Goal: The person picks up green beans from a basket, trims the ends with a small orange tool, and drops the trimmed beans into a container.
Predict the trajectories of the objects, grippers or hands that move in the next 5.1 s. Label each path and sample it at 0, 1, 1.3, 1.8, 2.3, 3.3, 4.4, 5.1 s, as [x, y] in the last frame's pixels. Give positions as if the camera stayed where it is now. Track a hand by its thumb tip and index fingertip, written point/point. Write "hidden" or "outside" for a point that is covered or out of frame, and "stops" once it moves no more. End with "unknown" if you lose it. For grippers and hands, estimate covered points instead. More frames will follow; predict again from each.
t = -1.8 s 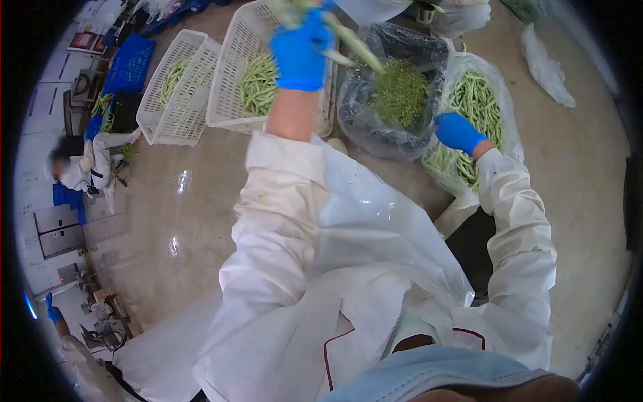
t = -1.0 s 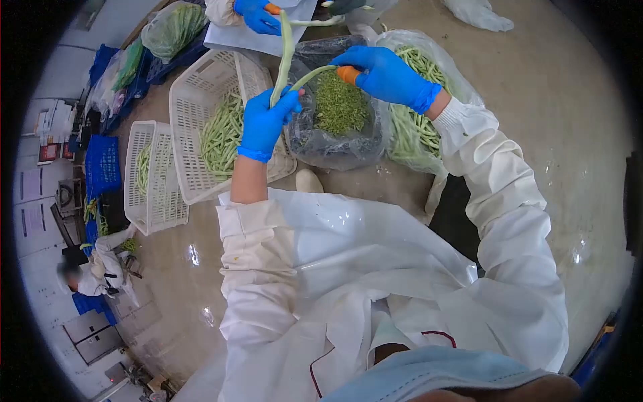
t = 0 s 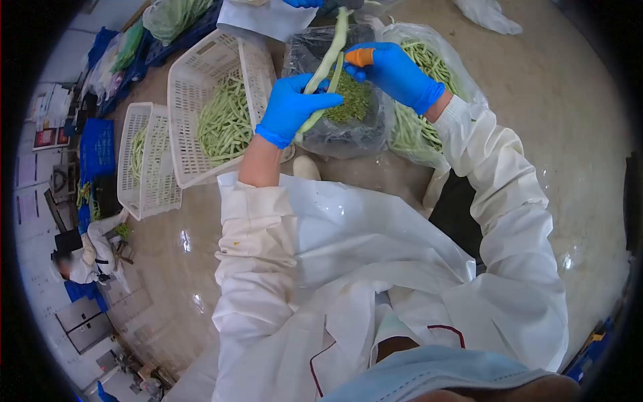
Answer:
small orange trimming tool: [359, 57] [347, 81] [334, 95] [351, 142] [372, 62] [348, 131] [365, 67] [374, 66]
a few green beans: [318, 80] [271, 73] [268, 70] [318, 80] [293, 82] [229, 52] [302, 73] [331, 57]
left hand: [336, 98]/[332, 89] [286, 65]/[286, 63] [294, 62]/[283, 63] [331, 93]/[322, 87] [307, 100]/[303, 94] [245, 67]/[242, 69] [291, 85]/[296, 76] [309, 80]/[313, 67]
right hand: [356, 57]/[344, 62] [347, 81]/[334, 75] [333, 97]/[327, 94] [357, 134]/[360, 127] [373, 55]/[363, 40] [346, 131]/[339, 128] [362, 60]/[345, 48] [362, 61]/[345, 61]

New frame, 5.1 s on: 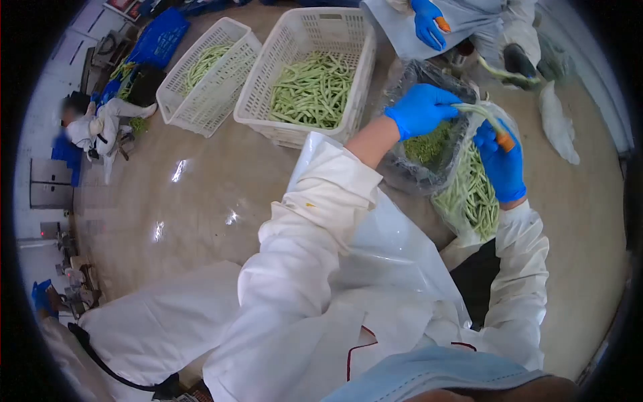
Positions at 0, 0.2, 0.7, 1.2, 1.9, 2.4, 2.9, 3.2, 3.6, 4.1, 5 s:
small orange trimming tool: [504, 141] [482, 138] [471, 141] [459, 145] [551, 126] [491, 131] [468, 222] [485, 211] [530, 177] [479, 152] [472, 114]
a few green beans: [480, 113] [480, 105] [365, 41] [427, 80] [404, 104] hidden hidden hidden hidden hidden hidden
bunch of green beans: hidden hidden hidden hidden hidden hidden hidden hidden [536, 171] [473, 149] [441, 103]
left hand: [454, 116]/[460, 108] [468, 111]/[472, 109] [357, 29]/[364, 24] [427, 60]/[419, 57] [415, 102]/[412, 97] [372, 69]/[347, 48] [395, 100]/[383, 81] [403, 106]/[392, 87] [445, 141]/[436, 119] [495, 146]/[499, 136] [437, 68]/[438, 72]
right hand: [499, 132]/[487, 122] [481, 131]/[471, 123] [463, 159]/[458, 150] [459, 144]/[454, 138] [551, 126]/[550, 126] [493, 134]/[491, 133] [474, 213]/[485, 214] [481, 210]/[486, 206] [530, 176]/[530, 180] [479, 141]/[462, 136] [474, 113]/[460, 107]

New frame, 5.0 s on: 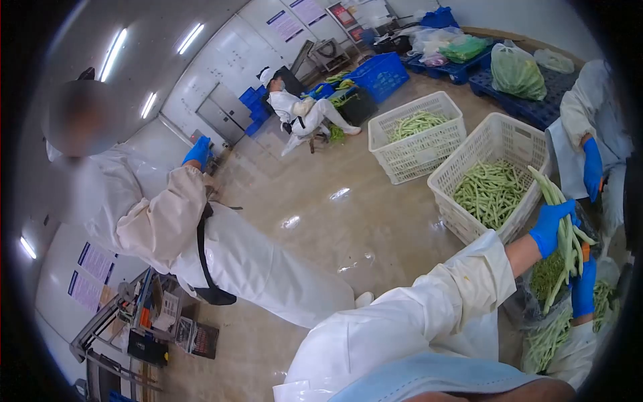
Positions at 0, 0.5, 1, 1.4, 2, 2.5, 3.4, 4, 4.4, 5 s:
small orange trimming tool: [585, 253] [618, 263] [574, 274] [589, 265] [593, 266] [567, 276] [585, 276] [562, 281] hidden [596, 269]
bunch of green beans: [565, 231] [552, 216] [570, 235] [574, 237] [569, 241] [568, 242] [556, 206] [561, 227] [558, 236] [563, 246]
left hand: [570, 203]/[571, 206] [566, 206]/[561, 202] [576, 244]/[577, 225] [574, 260]/[577, 244] [576, 250]/[579, 239] [576, 248]/[577, 233] [563, 213]/[562, 199] [572, 232]/[571, 221] [566, 245]/[568, 233] [567, 258]/[572, 248]
right hand: [586, 252]/[580, 245] [617, 261]/[612, 266] [582, 267]/[585, 261] [590, 261]/[590, 250] [593, 266]/[592, 253] [572, 276]/[574, 272] [586, 274]/[587, 259] [562, 279]/[563, 267] [621, 263]/[623, 255] [596, 268]/[595, 256]

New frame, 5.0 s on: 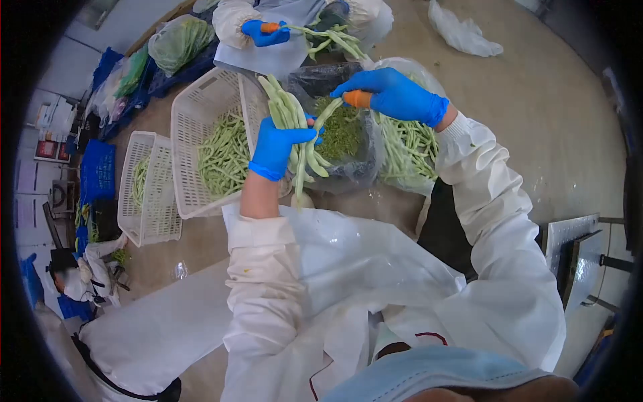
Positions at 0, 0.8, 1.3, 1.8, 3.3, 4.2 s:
small orange trimming tool: [357, 98] [351, 123] [355, 105] [368, 125] [343, 98] [346, 91]
bunch of green beans: [297, 131] [307, 141] [295, 135] [307, 139] [297, 127] [308, 120]
left hand: [313, 133]/[309, 118] [319, 152]/[320, 129] [308, 143]/[310, 123] [321, 152]/[324, 131] [313, 118]/[303, 108] [328, 115]/[314, 103]
right hand: [354, 99]/[341, 93] [342, 128]/[328, 128] [353, 104]/[336, 96] [366, 125]/[353, 120] [340, 96]/[329, 96] [338, 89]/[334, 78]

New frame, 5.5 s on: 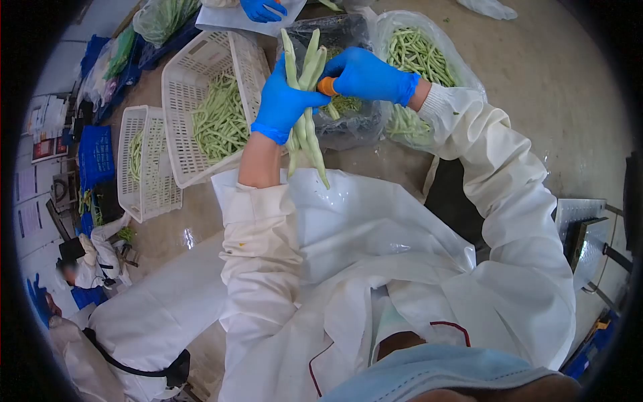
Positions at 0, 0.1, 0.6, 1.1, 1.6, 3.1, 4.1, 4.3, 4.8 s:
small orange trimming tool: [328, 86] [330, 85] [339, 60] [343, 74] [345, 77] [341, 70] [362, 75] [332, 68] [342, 59]
bunch of green beans: [303, 95] [303, 96] [304, 89] [302, 94] [306, 90] [298, 90] [192, 100] [212, 84] [214, 82]
left hand: [325, 96]/[298, 54] [328, 95]/[298, 51] [332, 92]/[294, 45] [326, 97]/[306, 54] [328, 95]/[314, 57] [318, 89]/[310, 74] [178, 85]/[164, 80] [213, 69]/[196, 58] [220, 65]/[192, 61]
right hand: [330, 85]/[330, 82] [332, 84]/[330, 80] [337, 59]/[332, 65] [338, 70]/[326, 59] [343, 75]/[333, 65] [341, 67]/[329, 59] [361, 71]/[348, 65] [333, 68]/[314, 61] [341, 56]/[333, 50]

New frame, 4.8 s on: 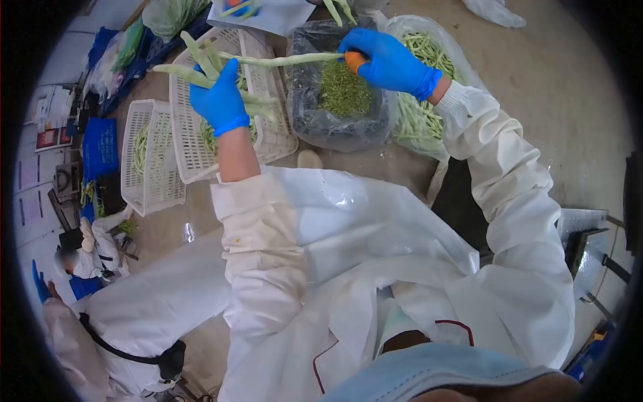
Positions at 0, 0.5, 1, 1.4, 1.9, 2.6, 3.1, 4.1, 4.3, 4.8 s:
bunch of green beans: [226, 78] [313, 81] [159, 119] [232, 87] [313, 89] [324, 77] [316, 81] [303, 71] [295, 68] [305, 77]
left hand: [233, 61]/[204, 56] [335, 78]/[326, 65] [153, 105]/[146, 110] [235, 67]/[232, 58] [332, 90]/[328, 79] [344, 84]/[332, 70] [341, 77]/[330, 71] [320, 75]/[309, 65] [315, 76]/[304, 71] [327, 73]/[317, 66]
right hand: [354, 58]/[347, 52] [338, 60]/[332, 52] [393, 105]/[391, 102] [360, 63]/[339, 51] [356, 64]/[340, 56] [359, 63]/[352, 70] [360, 60]/[350, 56] [351, 72]/[347, 65] [351, 65]/[340, 56] [361, 57]/[346, 57]

